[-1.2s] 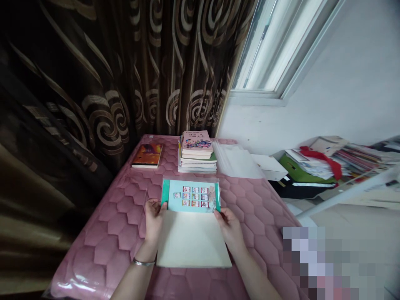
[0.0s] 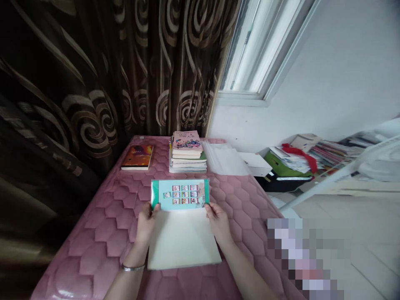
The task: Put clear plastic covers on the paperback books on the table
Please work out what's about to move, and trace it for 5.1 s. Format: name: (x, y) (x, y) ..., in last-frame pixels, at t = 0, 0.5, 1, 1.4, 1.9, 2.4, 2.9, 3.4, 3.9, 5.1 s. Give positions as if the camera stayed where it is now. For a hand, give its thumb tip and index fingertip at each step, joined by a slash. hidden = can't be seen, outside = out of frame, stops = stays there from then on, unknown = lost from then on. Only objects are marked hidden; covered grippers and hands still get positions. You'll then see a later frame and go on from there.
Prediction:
green paperback book with clear plastic cover: (182, 219) (182, 219) (183, 218) (182, 217) (181, 213) (182, 215) (185, 213) (174, 210) stops
left hand: (161, 204)/(159, 207) (160, 205)/(158, 211) (159, 206)/(157, 212) (159, 204)/(159, 207) (157, 201)/(157, 204) (152, 235)/(146, 234) (155, 244)/(154, 245) (144, 181)/(143, 179) (168, 188)/(168, 183) (191, 210)/(184, 195)
right hand: (206, 205)/(204, 208) (205, 205)/(205, 212) (204, 206)/(203, 210) (204, 204)/(201, 207) (204, 199)/(201, 201) (202, 198)/(201, 200) (206, 198)/(204, 201) (193, 225)/(193, 223) (190, 233)/(189, 232) (202, 193)/(198, 186)

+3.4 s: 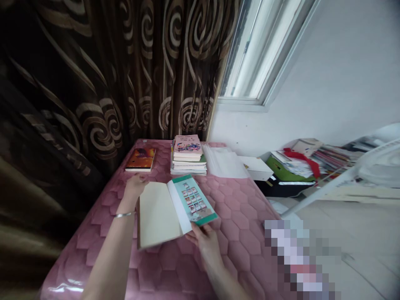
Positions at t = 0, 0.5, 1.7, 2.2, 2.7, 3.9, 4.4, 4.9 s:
green paperback book with clear plastic cover: (175, 209) (178, 206) (176, 208) (174, 208) (174, 208) (175, 208) (175, 207) (159, 207)
left hand: (147, 182)/(146, 179) (169, 189)/(169, 184) (191, 210)/(185, 196) (191, 210)/(185, 195) (216, 257)/(215, 232) (191, 214)/(190, 202) (147, 207)/(145, 201) (144, 202)/(143, 208)
right hand: (192, 222)/(192, 222) (189, 230)/(189, 229) (202, 194)/(198, 187) (208, 233)/(204, 214) (207, 207)/(201, 199) unknown

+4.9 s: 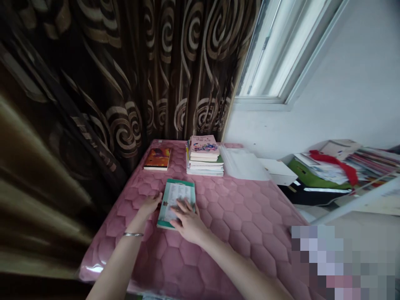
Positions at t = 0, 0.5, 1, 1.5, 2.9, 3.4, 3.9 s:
green paperback book with clear plastic cover: (177, 203) (178, 204) (184, 190) (198, 193) (203, 180) (204, 187) (202, 193)
left hand: (163, 198)/(162, 204) (166, 199)/(164, 202) (179, 187)/(177, 190) (187, 198)/(186, 195) (193, 175)/(192, 176) (194, 186)/(191, 186) (194, 196)/(189, 187)
right hand: (171, 222)/(169, 208) (171, 226)/(170, 209) (187, 187)/(182, 187) (210, 192)/(207, 184) unknown

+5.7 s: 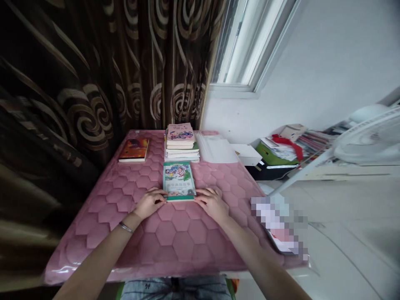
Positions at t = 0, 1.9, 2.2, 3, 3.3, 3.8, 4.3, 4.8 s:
green paperback book with clear plastic cover: (179, 181) (176, 193) (174, 180) (176, 176) stops
left hand: (166, 201)/(166, 203) (159, 187)/(159, 182) (161, 166)/(158, 164) (169, 188)/(170, 186) (166, 188)/(169, 189) (163, 188)/(162, 190) (156, 190)/(158, 189) (153, 191)/(158, 189)
right hand: (197, 199)/(194, 199) (187, 175)/(187, 173) (192, 175)/(189, 170) (194, 174)/(191, 170) (179, 187)/(176, 185) (177, 189)/(177, 190) (196, 187)/(193, 188) (198, 188)/(193, 188)

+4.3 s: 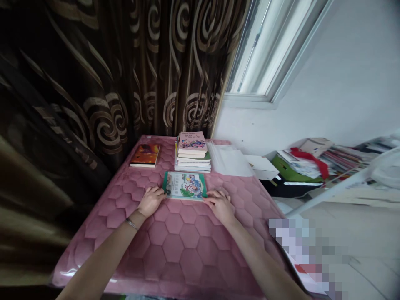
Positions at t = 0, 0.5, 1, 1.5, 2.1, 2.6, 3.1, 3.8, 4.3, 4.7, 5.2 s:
green paperback book with clear plastic cover: (185, 185) (185, 185) (185, 185) (182, 192) (183, 190) (183, 191) (183, 189) (184, 189) (184, 190) (184, 190) (179, 193)
left hand: (164, 197)/(166, 197) (161, 198)/(167, 197) (185, 198)/(186, 199) (171, 199)/(175, 199) (167, 187)/(171, 187) (160, 203)/(169, 200) (177, 210)/(177, 211) (168, 208)/(168, 210) (181, 210)/(180, 211) (185, 210)/(183, 214) (161, 206)/(166, 205)
right hand: (206, 199)/(202, 200) (208, 201)/(202, 200) (197, 177)/(194, 174) (197, 187)/(199, 191) (195, 199)/(198, 203) (200, 198)/(198, 200) (180, 211)/(180, 212) (199, 210)/(198, 214) (197, 183)/(194, 180) (192, 173)/(192, 171) (198, 183)/(199, 187)

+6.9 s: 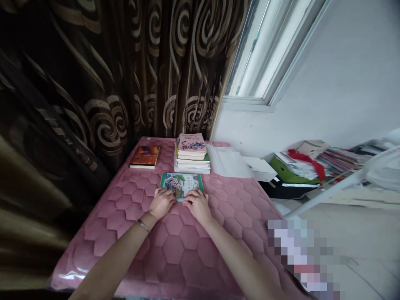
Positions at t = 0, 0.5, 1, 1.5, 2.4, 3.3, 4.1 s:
green paperback book with clear plastic cover: (182, 187) (182, 187) (182, 187) (182, 187) (180, 196) (184, 189) (186, 174)
left hand: (175, 200)/(174, 203) (162, 198)/(163, 201) (160, 199)/(163, 202) (180, 211)/(182, 201) (166, 200)/(165, 191) (174, 189)/(172, 186) (173, 174)/(173, 175)
right hand: (185, 201)/(184, 202) (204, 200)/(202, 202) (206, 201)/(201, 203) (197, 180)/(194, 177) (193, 200)/(197, 207) (196, 195)/(196, 192) (198, 175)/(197, 181)

